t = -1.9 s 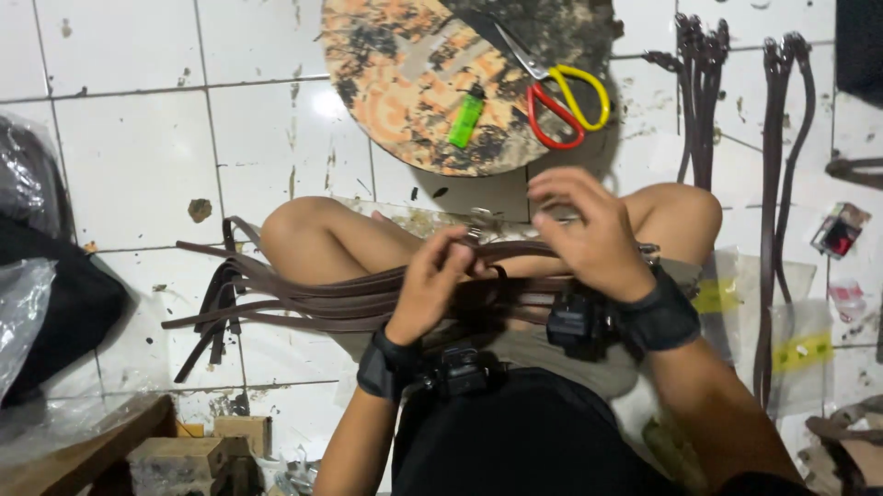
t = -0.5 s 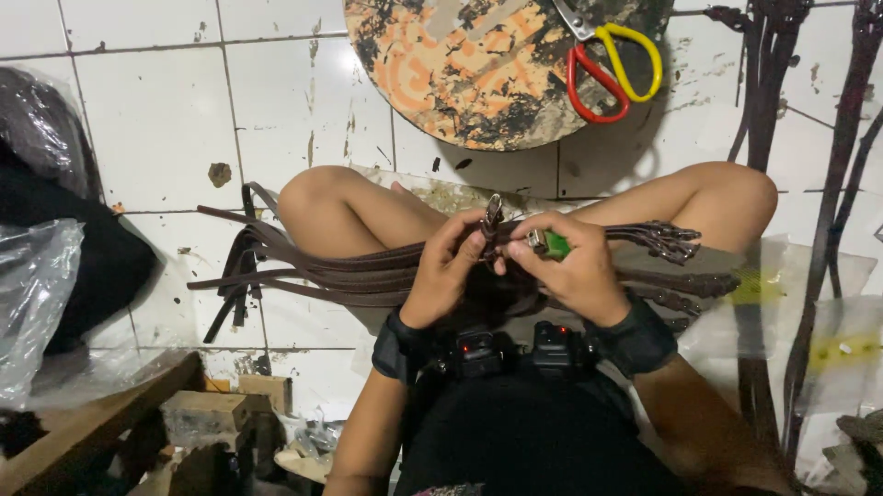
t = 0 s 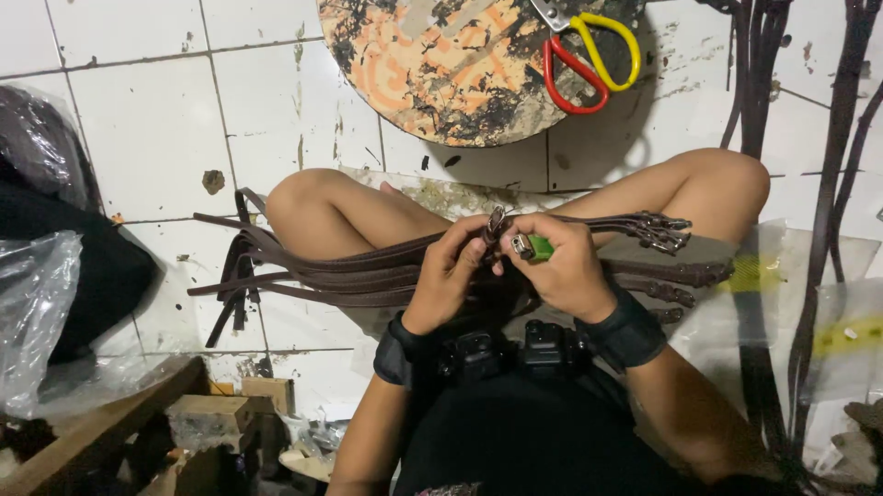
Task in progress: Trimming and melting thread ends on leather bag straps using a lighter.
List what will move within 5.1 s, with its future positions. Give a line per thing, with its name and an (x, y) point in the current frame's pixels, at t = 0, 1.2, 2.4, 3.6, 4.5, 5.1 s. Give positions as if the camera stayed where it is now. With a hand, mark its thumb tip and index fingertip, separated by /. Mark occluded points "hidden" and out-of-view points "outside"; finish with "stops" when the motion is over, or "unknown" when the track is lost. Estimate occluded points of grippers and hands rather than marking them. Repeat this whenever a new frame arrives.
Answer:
green lighter: (535, 248) (529, 250) (552, 239) (511, 255) (509, 257) (513, 248)
brown leather strap with buckle: (493, 248) (491, 253) (489, 250) (482, 248) (481, 248) (471, 246)
left hand: (483, 241)/(496, 226) (481, 250)/(493, 235) (454, 238)/(453, 217) (473, 248)/(468, 232) (473, 250)/(468, 235) (463, 250)/(461, 232)
right hand: (504, 243)/(507, 236) (507, 251)/(502, 244) (551, 223)/(529, 217) (515, 230)/(503, 239) (512, 231)/(503, 242) (522, 231)/(510, 234)

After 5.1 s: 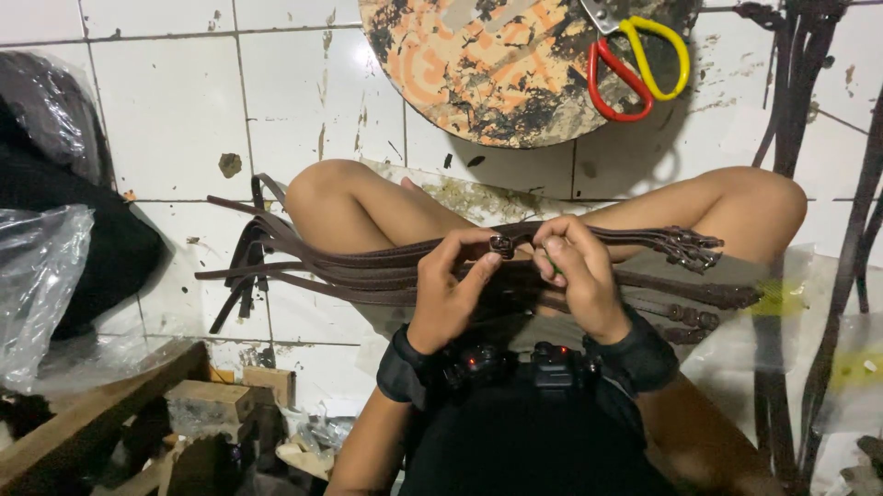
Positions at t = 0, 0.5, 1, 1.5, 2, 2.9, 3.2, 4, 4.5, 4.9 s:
green lighter: (545, 258) (549, 253) (540, 252) (545, 246) (533, 261) (523, 260) (524, 253) (522, 259) stops
right hand: (554, 240)/(540, 243) (525, 258)/(526, 246) (514, 257)/(517, 251) (520, 253)/(518, 247) (536, 235)/(525, 252) (535, 241)/(529, 248) (533, 238)/(526, 244) (533, 239)/(523, 246) stops

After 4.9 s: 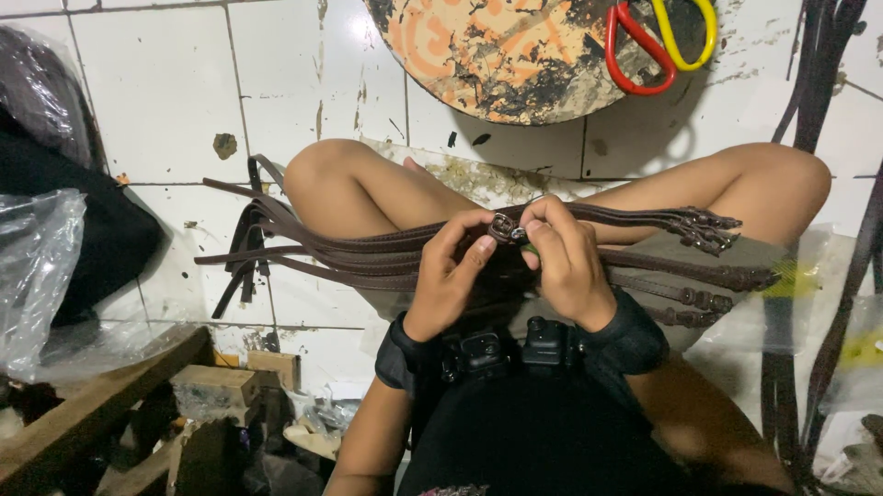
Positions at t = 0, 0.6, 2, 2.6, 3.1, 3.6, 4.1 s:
green lighter: (526, 241) (526, 238) (569, 251) (535, 242) (526, 258) (542, 245) (536, 245)
brown leather strap with buckle: (502, 236) (497, 237) (478, 227) (487, 229) stops
left hand: (490, 241)/(493, 220) (489, 242)/(494, 224) (463, 222)/(459, 208) (470, 229)/(470, 205) (487, 233)/(481, 214) (479, 232)/(487, 212) (487, 239)/(486, 216)
right hand: (536, 221)/(525, 230) (538, 220)/(528, 228) (563, 253)/(531, 223) (506, 244)/(506, 222) (505, 247)/(509, 234) (512, 239)/(512, 223) (507, 233)/(504, 216)

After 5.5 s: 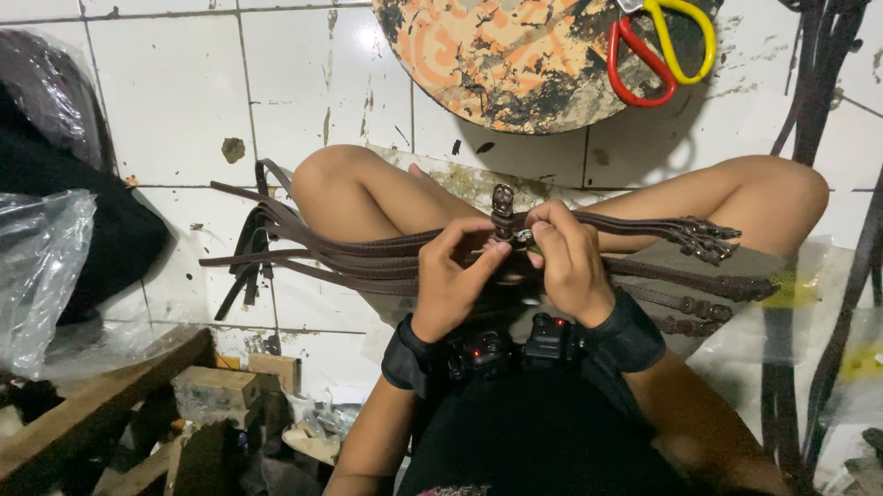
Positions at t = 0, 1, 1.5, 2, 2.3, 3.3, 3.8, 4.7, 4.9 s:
green lighter: (528, 241) (528, 243) (535, 237) (534, 227) (527, 229) (517, 239) (559, 228) (550, 245) (522, 238)
brown leather strap with buckle: (502, 231) (502, 233) (501, 230) (486, 231) (487, 233) (476, 231) (472, 220) (477, 229) (488, 233)
left hand: (503, 249)/(494, 229) (503, 251)/(493, 230) (503, 250)/(494, 229) (501, 248)/(488, 229) (501, 246)/(488, 227) (498, 240)/(473, 241) (465, 226)/(459, 211) (486, 242)/(479, 230) (493, 247)/(482, 232)
right hand: (542, 224)/(531, 230) (543, 223)/(532, 227) (547, 220)/(535, 226) (547, 234)/(531, 217) (529, 237)/(519, 217) (515, 246)/(510, 217) (549, 233)/(543, 207) (526, 230)/(532, 243) (534, 221)/(530, 237)

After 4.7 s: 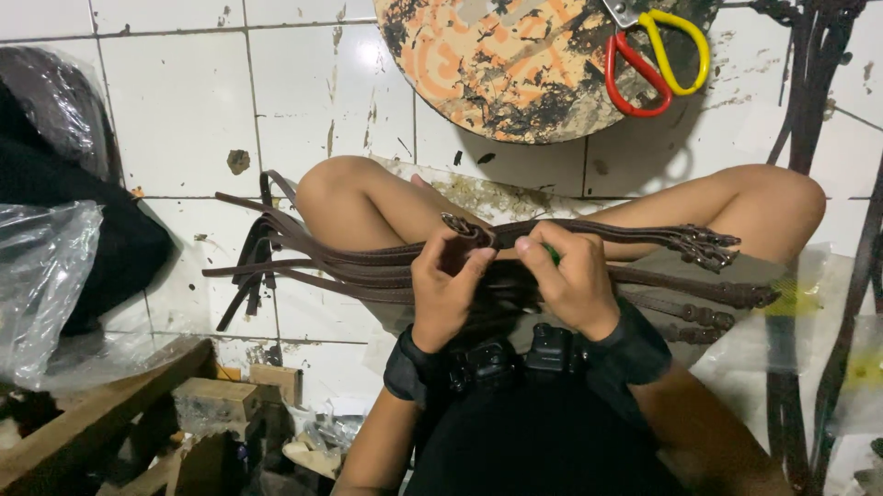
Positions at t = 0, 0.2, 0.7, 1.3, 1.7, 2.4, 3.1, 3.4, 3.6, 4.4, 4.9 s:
green lighter: (550, 254) (523, 247) (518, 249) (517, 246) (517, 244) (524, 231) (534, 235) (538, 250) (542, 252) (536, 267) (537, 265)
brown leather strap with buckle: (479, 238) (489, 241) (494, 248) (495, 246) (497, 244) (489, 238) (480, 236) (489, 240) stops
left hand: (488, 251)/(480, 239) (494, 255)/(484, 241) (498, 260)/(485, 244) (499, 260)/(489, 241) (497, 257)/(493, 234) (489, 250)/(486, 232) (478, 245)/(476, 228) (468, 240)/(472, 223) (468, 239)/(472, 218) (472, 241)/(478, 239) (477, 245)/(486, 229)
right hand: (526, 239)/(533, 252) (535, 230)/(531, 246) (531, 232)/(529, 249) (530, 230)/(527, 243) (530, 228)/(527, 240) (534, 229)/(524, 222) (522, 239)/(520, 218) (509, 256)/(521, 232) (510, 258)/(522, 237) (505, 266)/(524, 256) (506, 267)/(523, 257)

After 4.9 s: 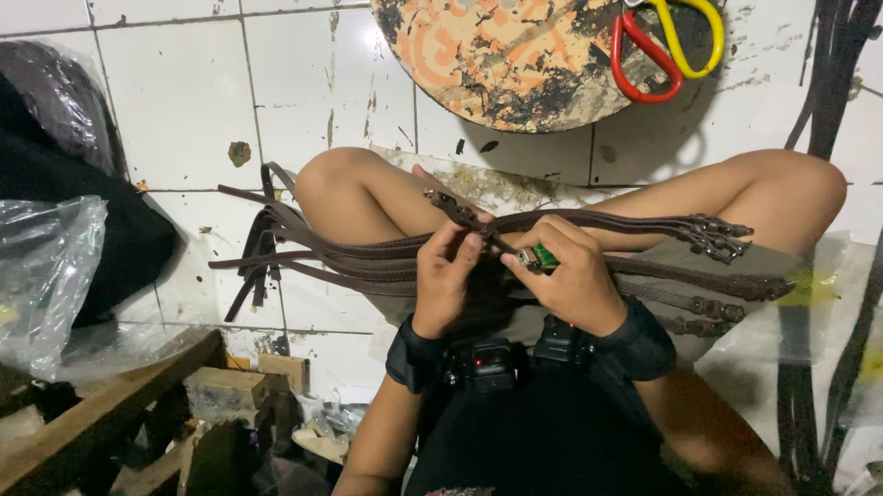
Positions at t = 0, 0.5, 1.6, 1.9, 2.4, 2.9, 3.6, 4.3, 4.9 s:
green lighter: (539, 258) (572, 230) (522, 243) (548, 235) (547, 252) (711, 233) (861, 258) outside (578, 215)
brown leather strap with buckle: (493, 238) (488, 238) (504, 251) (486, 234) (505, 241) (663, 225) (678, 215) (548, 218) (479, 231)
left hand: (477, 237)/(488, 221) (492, 252)/(477, 229) (515, 256)/(496, 237) (491, 251)/(481, 229) (506, 256)/(507, 217) (653, 237)/(683, 197) (643, 221)/(651, 193) (498, 234)/(499, 212) (426, 246)/(424, 228)
right hand: (507, 260)/(524, 250) (539, 238)/(552, 211) (537, 226)/(536, 240) (518, 249)/(522, 212) (519, 252)/(520, 223) (675, 230)/(683, 209) (810, 242)/(807, 240) (870, 258)/outside (548, 214)/(551, 207)

